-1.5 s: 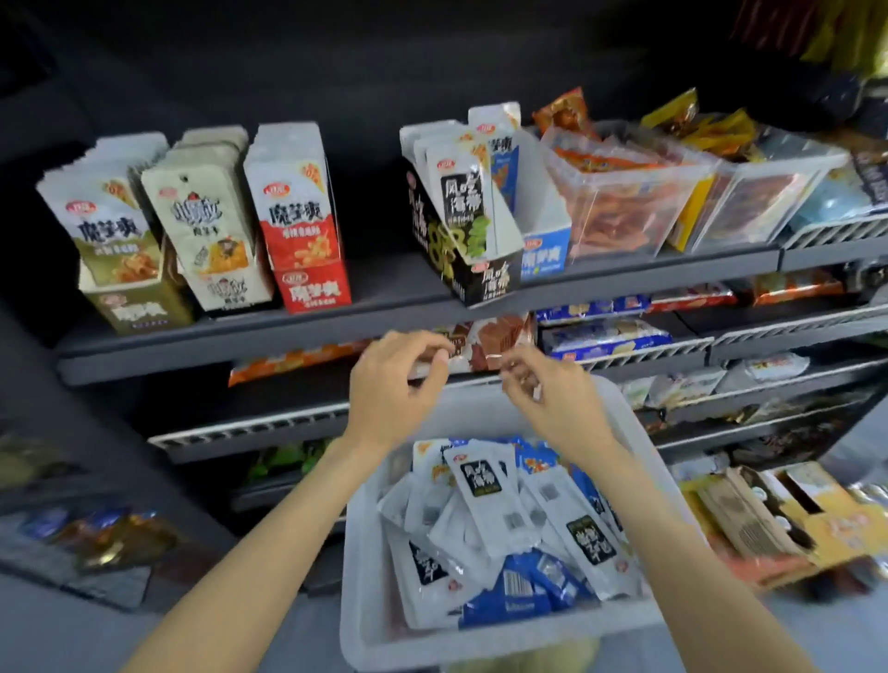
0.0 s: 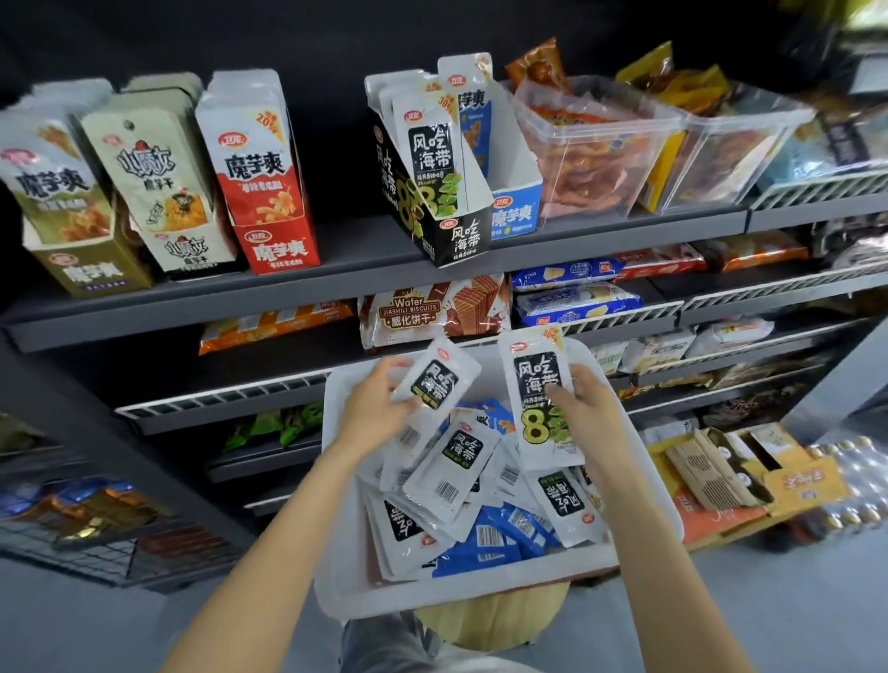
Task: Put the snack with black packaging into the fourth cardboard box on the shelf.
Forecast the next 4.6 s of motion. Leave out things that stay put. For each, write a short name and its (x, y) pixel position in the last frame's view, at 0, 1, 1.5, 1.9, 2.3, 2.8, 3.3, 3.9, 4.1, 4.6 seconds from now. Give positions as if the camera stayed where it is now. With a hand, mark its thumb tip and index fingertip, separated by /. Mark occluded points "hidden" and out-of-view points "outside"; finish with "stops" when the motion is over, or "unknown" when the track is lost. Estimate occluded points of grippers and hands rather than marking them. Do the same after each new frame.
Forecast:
black-label seaweed snack packet: (540, 397) (443, 102) (446, 180) (446, 180) hidden hidden hidden hidden hidden hidden
black-label seaweed snack packet: (429, 397) (353, 56) (447, 58) (467, 81) (440, 144) (434, 159) stops
black-label seaweed snack packet: (455, 465) (455, 465) (455, 465) (455, 465) (455, 465) (455, 465) (453, 464) (445, 429) (431, 417) (399, 292)
black-label seaweed snack packet: (559, 493) (559, 493) (559, 493) (559, 493) (559, 493) (559, 493) (542, 488) (553, 447) (536, 439) (527, 318)
left hand: (419, 398)/(414, 363) (365, 103)/(358, 56) (430, 64)/(434, 50) (456, 100)/(439, 58) (432, 166)/(395, 90) (412, 157)/(397, 128) (457, 446)/(442, 415) (427, 424)/(439, 408) (407, 416)/(414, 399) (399, 295)/(388, 270)
right hand: (549, 387)/(542, 377) (462, 108)/(476, 102) (468, 106)/(473, 88) (487, 107)/(496, 97) (470, 143)/(470, 119) (493, 175)/(488, 127) (510, 440)/(510, 425) (569, 430)/(555, 409) (549, 426)/(536, 404) (541, 336)/(540, 327)

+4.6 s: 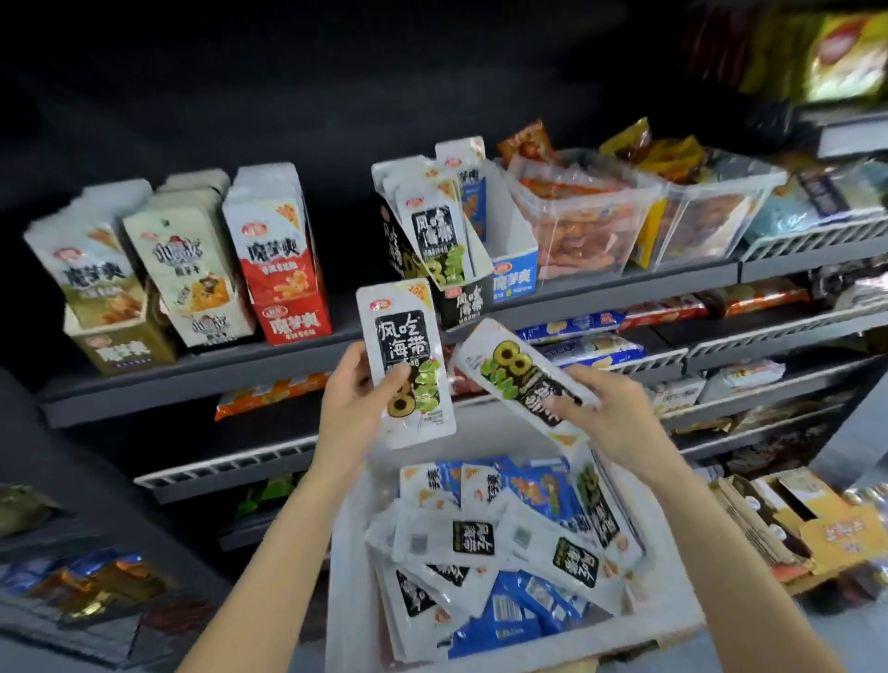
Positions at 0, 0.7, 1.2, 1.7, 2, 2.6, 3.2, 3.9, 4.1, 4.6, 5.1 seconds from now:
black-label seaweed snack packet: (405, 361) (443, 195) (434, 234) hidden hidden hidden hidden hidden hidden hidden hidden
black-label seaweed snack packet: (527, 384) (550, 197) (476, 177) (446, 234) (446, 235) (446, 235) (446, 235) (446, 235) (446, 235) hidden hidden
black-label seaweed snack packet: (451, 537) (451, 537) (451, 537) (451, 537) (451, 537) (460, 537) (436, 485) (380, 348) (375, 232) (442, 225) hidden
black-label seaweed snack packet: (559, 555) (559, 555) (559, 555) (559, 555) (559, 555) (548, 549) (549, 479) (529, 400) (544, 323) (533, 178) (435, 238)
left hand: (406, 364)/(395, 341) (442, 217)/(417, 173) (410, 223)/(400, 200) (404, 229)/(382, 190) (389, 298)/(398, 294) (457, 563)/(459, 504) (418, 465)/(420, 480) (383, 356)/(371, 328) (385, 252)/(374, 232) (432, 238)/(416, 212) (403, 241)/(398, 205)
right hand: (544, 397)/(543, 387) (595, 185)/(591, 199) (493, 153)/(497, 124) (464, 215)/(467, 178) (499, 325)/(495, 320) (541, 580)/(529, 513) (569, 461)/(560, 457) (549, 369)/(562, 385) (590, 277)/(586, 270) (577, 184)/(587, 167) (453, 219)/(466, 177)

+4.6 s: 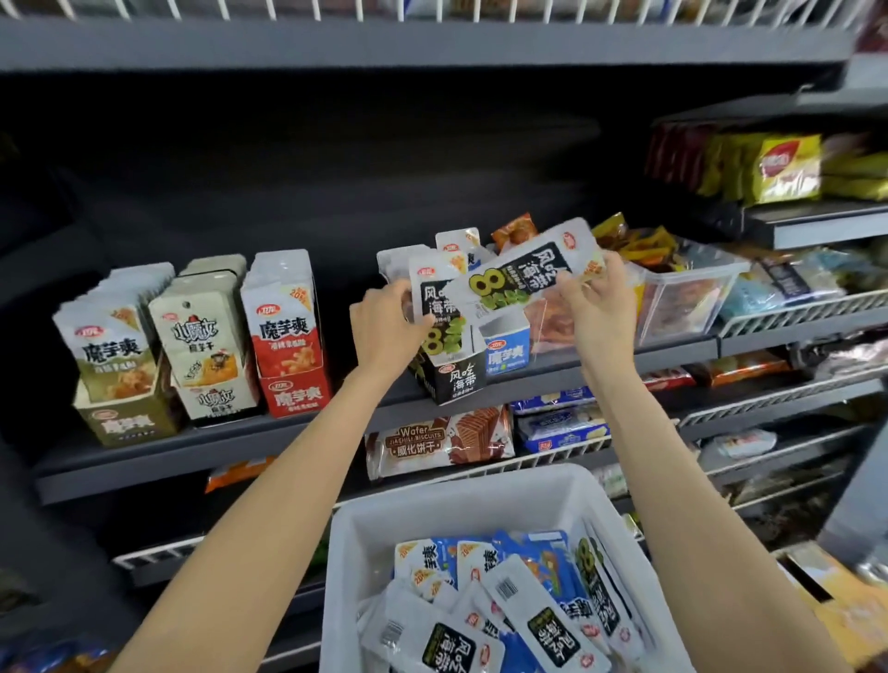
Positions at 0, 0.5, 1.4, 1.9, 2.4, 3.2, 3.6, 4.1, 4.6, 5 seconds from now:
black-label seaweed snack packet: (524, 272) (435, 317) (442, 313) (442, 313) (442, 313) hidden hidden hidden hidden hidden
black-label seaweed snack packet: (434, 642) (434, 642) (448, 652) (431, 561) (400, 531) (421, 304) (416, 314) hidden hidden hidden
black-label seaweed snack packet: (545, 623) (545, 623) (531, 625) (541, 567) (526, 509) (552, 296) (439, 296) (428, 325) stops
black-label seaweed snack packet: hidden hidden hidden (437, 648) (437, 648) (437, 648) (437, 648) (437, 648) (439, 647) (456, 595)
left hand: (432, 316)/(417, 292) (404, 319)/(401, 286) outside/(472, 620) (418, 546)/(428, 549) (404, 558)/(396, 510) (422, 318)/(412, 292) (411, 333)/(405, 298) (400, 398)/(403, 378) outside/(414, 647) outside/(451, 650)
right hand: (563, 274)/(572, 260) (451, 300)/(463, 263) outside/(517, 589) (559, 570)/(550, 558) (556, 541)/(563, 516) (588, 312)/(617, 292) (465, 280)/(464, 252) (478, 380)/(481, 352) outside/(432, 609) (474, 643)/(466, 577)

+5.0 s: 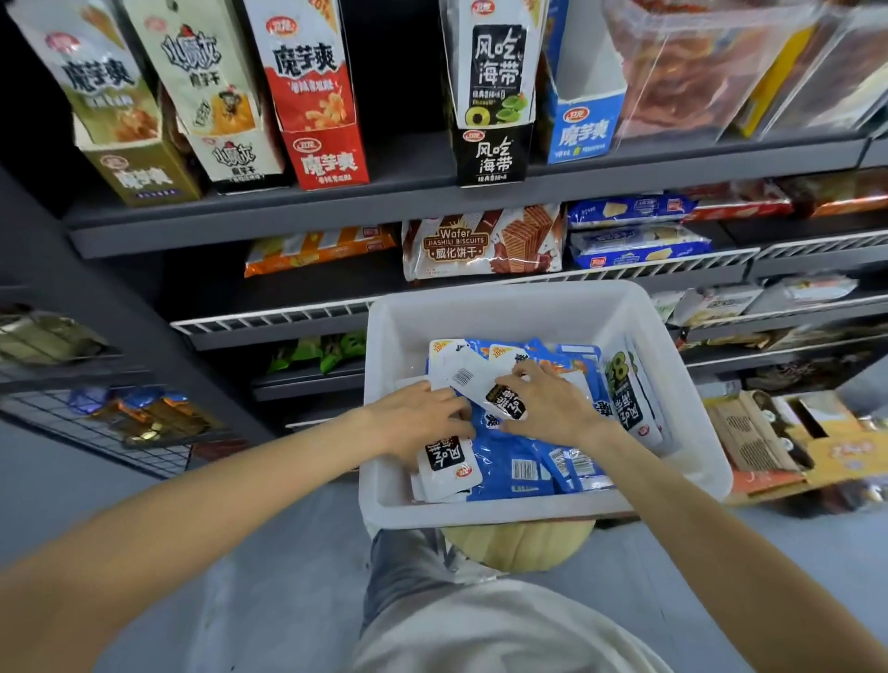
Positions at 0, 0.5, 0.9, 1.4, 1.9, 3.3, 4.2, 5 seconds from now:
black-label seaweed snack packet: (486, 386) (532, 353) (572, 219) (596, 73) outside (490, 62) stops
black-label seaweed snack packet: (444, 454) (458, 363) (458, 178) outside (490, 43) hidden hidden hidden
black-label seaweed snack packet: hidden (437, 413) (437, 413) (437, 413) (437, 413) (438, 446) (467, 385) (450, 314)
black-label seaweed snack packet: (629, 397) (629, 397) (629, 397) (629, 397) (629, 397) hidden hidden (580, 342)
left hand: (430, 459)/(478, 425) (449, 360)/(469, 350) (448, 184)/(443, 150) outside (478, 80)/(457, 34) (437, 433)/(463, 409) (457, 377)/(463, 371) (433, 311)/(436, 289)
right hand: (499, 422)/(497, 373) (573, 356)/(575, 344) (634, 188)/(634, 181) (680, 23)/(687, 7) outside (601, 397)/(598, 369) (620, 396)/(624, 363) (603, 339)/(605, 343)

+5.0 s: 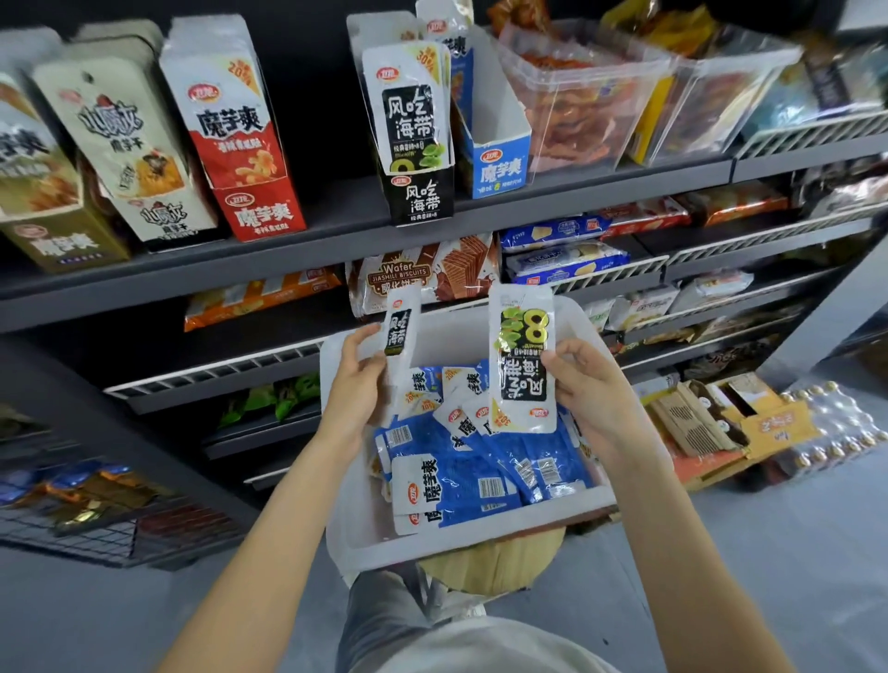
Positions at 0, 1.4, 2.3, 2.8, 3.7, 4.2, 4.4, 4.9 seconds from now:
black-label seaweed snack packet: (398, 347) (418, 106) (391, 85) hidden hidden hidden hidden hidden
black-label seaweed snack packet: (523, 358) (502, 179) (442, 62) (415, 115) stops
black-label seaweed snack packet: hidden (582, 391) (582, 391) (582, 391) (551, 419) (529, 415) (508, 410) (500, 412)
left hand: (382, 345)/(384, 324) (413, 144)/(384, 100) (407, 98)/(401, 88) (399, 140)/(389, 126) (541, 393)/(528, 390) (513, 408)/(512, 392) (493, 399)/(492, 385) (498, 412)/(490, 386)
right hand: (543, 353)/(545, 357) (507, 204)/(500, 182) (471, 2)/outside (456, 114)/(452, 56) (545, 427)/(543, 405) (516, 443)/(524, 401) (495, 436)/(503, 401) (515, 412)/(521, 372)

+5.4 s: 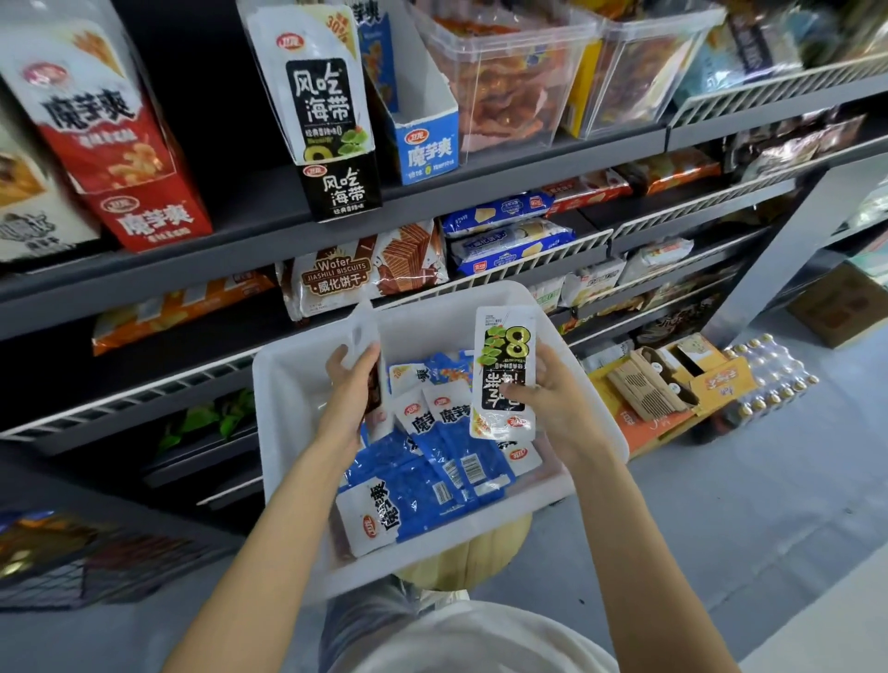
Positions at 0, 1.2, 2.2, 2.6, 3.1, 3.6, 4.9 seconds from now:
black-label seaweed snack packet: (366, 364) (228, 212) (291, 52) (313, 92) hidden hidden hidden
black-label seaweed snack packet: (504, 372) (437, 281) outside (388, 3) (316, 89) (318, 91) (287, 112)
black cardboard display box: (337, 172) (337, 172) (337, 172) (337, 172) (337, 172) (338, 173) (305, 182)
left hand: (380, 348)/(358, 343) (226, 222)/(204, 183) (292, 3)/outside (282, 86)/outside (288, 96)/outside (322, 100)/outside (313, 94)/outside
right hand: (497, 389)/(507, 338) (459, 287)/(467, 248) outside outside (314, 64)/(327, 38) (313, 93)/(329, 1) outside

